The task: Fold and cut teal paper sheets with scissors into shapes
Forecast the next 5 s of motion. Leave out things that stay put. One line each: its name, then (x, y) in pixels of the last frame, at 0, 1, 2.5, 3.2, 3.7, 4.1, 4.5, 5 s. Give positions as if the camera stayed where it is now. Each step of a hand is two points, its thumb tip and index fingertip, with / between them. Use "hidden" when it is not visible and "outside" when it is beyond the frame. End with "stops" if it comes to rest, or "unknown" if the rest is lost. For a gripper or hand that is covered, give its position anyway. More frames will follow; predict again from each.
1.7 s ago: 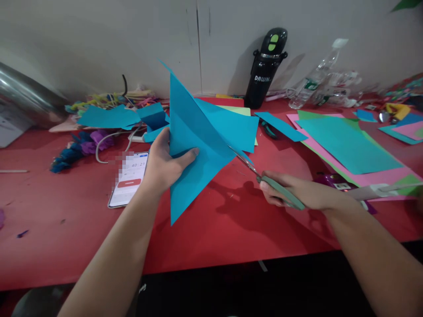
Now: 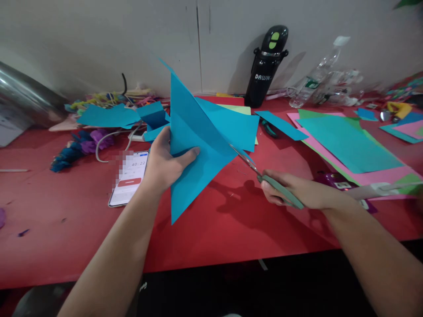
folded teal paper sheet: (197, 144) (203, 149) (199, 147) (200, 148) (202, 147) (205, 149) stops
left hand: (198, 150)/(189, 130) (206, 152)/(197, 134) (201, 150)/(191, 130) (201, 151)/(191, 130) (204, 152)/(195, 132) (206, 153)/(198, 134) stops

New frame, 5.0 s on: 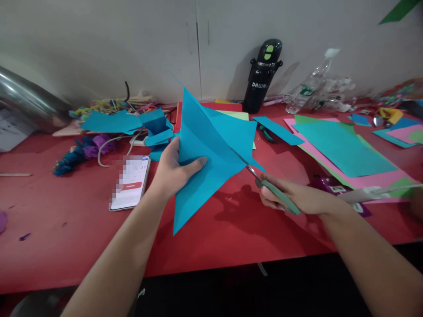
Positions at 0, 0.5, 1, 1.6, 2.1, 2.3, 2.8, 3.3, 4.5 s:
folded teal paper sheet: (205, 156) (207, 156) (205, 156) (208, 158) (207, 157) (209, 159) (211, 158) (212, 159) (213, 171)
left hand: (209, 158)/(200, 140) (209, 159)/(200, 139) (209, 158)/(200, 139) (211, 160)/(202, 139) (210, 160)/(202, 141) (211, 161)/(203, 141) (214, 161)/(205, 140) (214, 162)/(206, 140) (211, 157)/(209, 148)
right hand: (261, 189)/(276, 197) (259, 187)/(273, 195) (259, 188)/(274, 196) (259, 187)/(271, 194) (259, 189)/(269, 195) (261, 189)/(275, 197) (259, 189)/(266, 194) (260, 189)/(269, 196) (260, 194)/(270, 202)

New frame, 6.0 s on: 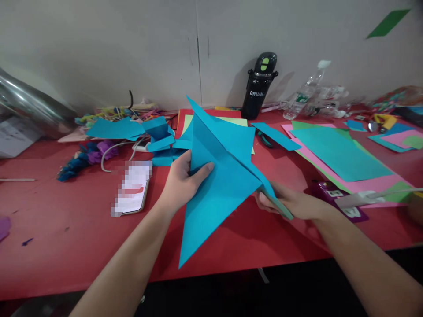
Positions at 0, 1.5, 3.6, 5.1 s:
folded teal paper sheet: (215, 179) (220, 181) (220, 192) (219, 191)
green-handled scissors: (264, 191) (266, 193) (256, 186) (257, 189)
left hand: (215, 164)/(212, 155) (219, 165)/(216, 153) (215, 161)/(215, 163) (217, 163)/(216, 166)
right hand: (258, 197)/(268, 202) (255, 197)/(271, 203) (257, 201)/(260, 201) (252, 205)/(264, 200)

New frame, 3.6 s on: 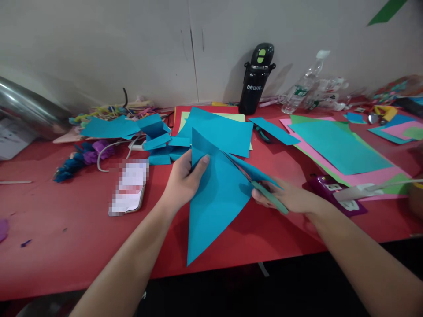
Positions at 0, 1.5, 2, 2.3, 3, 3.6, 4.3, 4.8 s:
folded teal paper sheet: (216, 189) (215, 189) (213, 189) (197, 182) (205, 208) (206, 194) (217, 193) (216, 193)
green-handled scissors: (253, 182) (254, 185) (254, 185) (255, 189) (272, 162) (253, 188) (243, 184) (241, 184)
left hand: (211, 158)/(211, 160) (212, 160)/(212, 163) (210, 158)/(211, 159) (189, 148)/(188, 152) (215, 171)/(216, 173) (203, 160)/(207, 156) (216, 165)/(217, 166) (215, 166)/(217, 164)
right hand: (254, 197)/(257, 197) (249, 202)/(261, 196) (250, 201)/(255, 197) (250, 204)/(262, 197) (269, 177)/(254, 180) (250, 192)/(261, 207) (238, 193)/(235, 196) (237, 196)/(232, 197)

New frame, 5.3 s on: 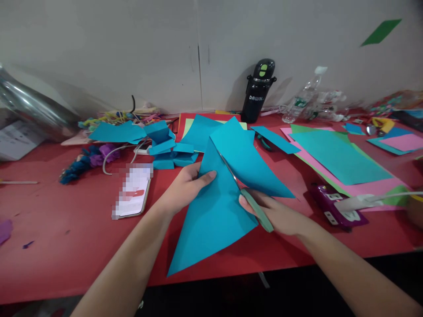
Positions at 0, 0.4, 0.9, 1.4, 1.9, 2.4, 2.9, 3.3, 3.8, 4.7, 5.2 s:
folded teal paper sheet: (219, 200) (219, 198) (220, 201) (217, 205) (214, 208) (218, 211) (219, 215) (216, 221) (217, 222) (210, 214) (211, 206)
green-handled scissors: (243, 190) (242, 190) (244, 189) (242, 190) (241, 192) (242, 191) (242, 190) (240, 190) (241, 190) (248, 187) (254, 185)
left hand: (218, 172)/(220, 174) (220, 173)/(223, 173) (224, 176)/(229, 174) (223, 177)/(222, 183) (217, 166)/(207, 179) (220, 167)/(216, 179) (223, 169)/(217, 182) (222, 170)/(217, 182) (225, 172)/(216, 186) (216, 166)/(200, 179) (200, 155)/(194, 169)
right hand: (240, 203)/(236, 202) (240, 204)/(233, 201) (239, 202)/(235, 208) (239, 200)/(234, 206) (236, 203)/(236, 208) (236, 201)/(244, 209) (236, 202)/(241, 208) (234, 202)/(242, 207) (236, 199)/(244, 207) (241, 194)/(247, 203) (239, 199)/(254, 198)

